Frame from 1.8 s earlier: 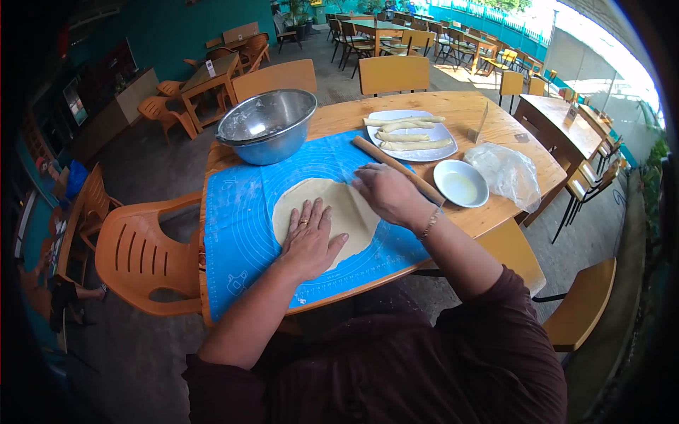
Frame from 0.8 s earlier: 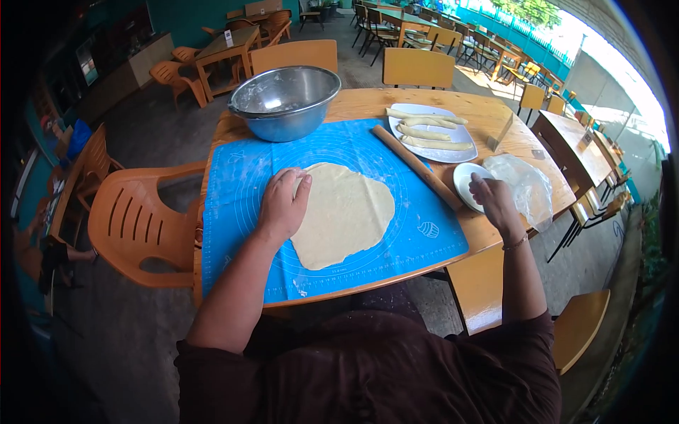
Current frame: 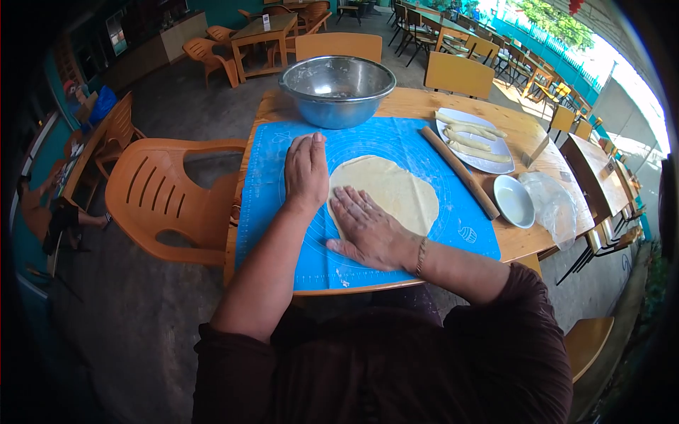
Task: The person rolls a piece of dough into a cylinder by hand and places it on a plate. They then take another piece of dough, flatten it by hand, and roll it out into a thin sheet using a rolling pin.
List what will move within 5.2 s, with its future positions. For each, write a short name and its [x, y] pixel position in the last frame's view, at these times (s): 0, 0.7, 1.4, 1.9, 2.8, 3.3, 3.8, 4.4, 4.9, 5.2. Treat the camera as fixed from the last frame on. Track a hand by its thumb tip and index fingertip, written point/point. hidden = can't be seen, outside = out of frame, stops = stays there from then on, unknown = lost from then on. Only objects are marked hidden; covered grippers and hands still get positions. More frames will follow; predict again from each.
left hand: [315, 133]/[321, 141] [325, 140]/[334, 150] [350, 153]/[349, 160] [350, 159]/[347, 166] [354, 163]/[347, 166] [363, 175]/[351, 173] [360, 170]/[348, 168] [338, 148]/[336, 149] [378, 181]/[368, 177] [374, 186]/[365, 178]
right hand: [330, 245]/[338, 198] [336, 216]/[337, 182] [395, 285]/[396, 233] [361, 274]/[361, 228] [495, 191]/[503, 200] [384, 271]/[395, 230] [362, 300]/[361, 251] [332, 214]/[342, 177] [415, 236]/[432, 200] [374, 291]/[378, 241]

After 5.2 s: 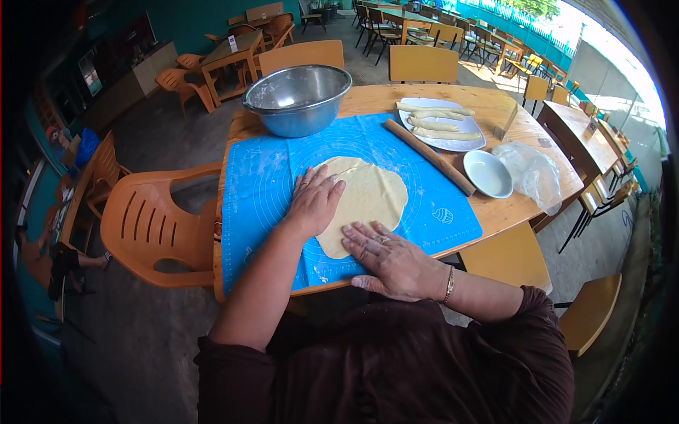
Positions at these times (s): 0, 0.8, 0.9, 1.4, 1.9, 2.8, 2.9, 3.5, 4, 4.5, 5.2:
left hand: [340, 184]/[333, 178] [337, 178]/[331, 176] [339, 175]/[328, 169] [337, 176]/[323, 165] [342, 180]/[331, 171] [360, 189]/[348, 189] [354, 186]/[343, 185] [351, 194]/[343, 182] [389, 241]/[384, 222] [387, 223]/[380, 217] [385, 221]/[378, 214]
right hand: [351, 284]/[349, 235] [361, 211]/[375, 177] [363, 191]/[381, 163] [382, 171]/[388, 156] [374, 170]/[379, 165] [362, 180]/[363, 161] [368, 167]/[376, 153] [349, 172]/[354, 159] [431, 184]/[435, 179] [549, 175]/[547, 174] [541, 179]/[538, 176]

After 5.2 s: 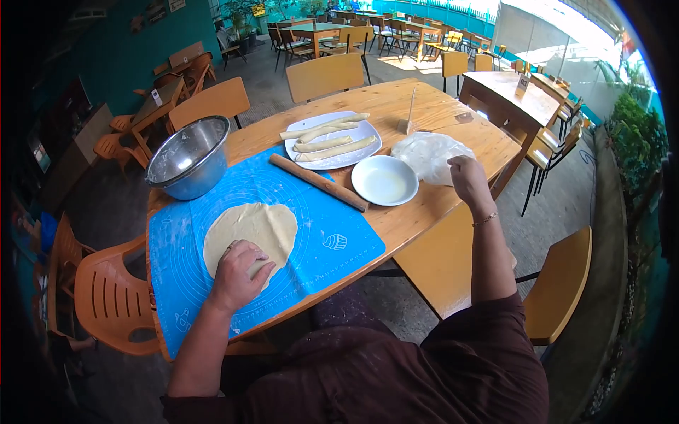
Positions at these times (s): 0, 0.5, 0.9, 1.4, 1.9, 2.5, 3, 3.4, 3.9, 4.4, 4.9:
flat round dough sheet: [250, 242] [250, 242] [250, 242] [250, 242] [250, 242] [250, 248] [246, 248] [241, 249] [253, 251] [255, 253] [250, 256]
left hand: [271, 266]/[263, 261] [272, 265]/[264, 257] [273, 264]/[264, 258] [273, 265]/[263, 259] [247, 245]/[241, 242] [212, 280]/[197, 261] [230, 297]/[225, 285] [211, 281]/[208, 267] [249, 280]/[230, 257] [262, 308]/[251, 279] [231, 306]/[227, 293]
right hand: [454, 164]/[451, 161] [425, 139]/[423, 137] [404, 155]/[405, 150] [445, 144]/[445, 142] [476, 159]/[471, 152] [233, 279]/[227, 252] [230, 280]/[228, 241] [218, 246]/[223, 214] [289, 258]/[293, 216] [304, 269]/[306, 231] [320, 235]/[324, 218]

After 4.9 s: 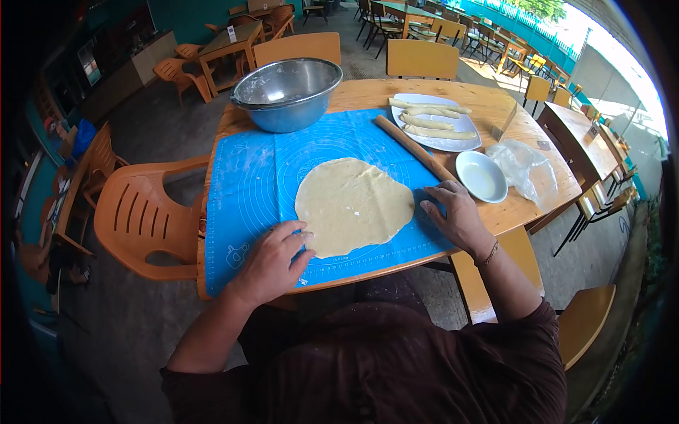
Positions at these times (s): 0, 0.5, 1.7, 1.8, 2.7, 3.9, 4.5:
flat round dough sheet: [352, 207] [351, 205] [345, 208] [344, 208] [349, 203] [332, 208] [336, 130]
left hand: [312, 254]/[311, 239] [322, 262]/[318, 246] [360, 201]/[353, 198] [356, 199]/[349, 197] [366, 224]/[355, 218] [313, 197]/[312, 194] [297, 141]/[295, 137]
right hand: [423, 206]/[428, 192] [409, 205]/[417, 195] [392, 200]/[390, 196] [389, 205]/[386, 199] [375, 156]/[378, 156] [388, 163]/[366, 153] [379, 124]/[372, 122]

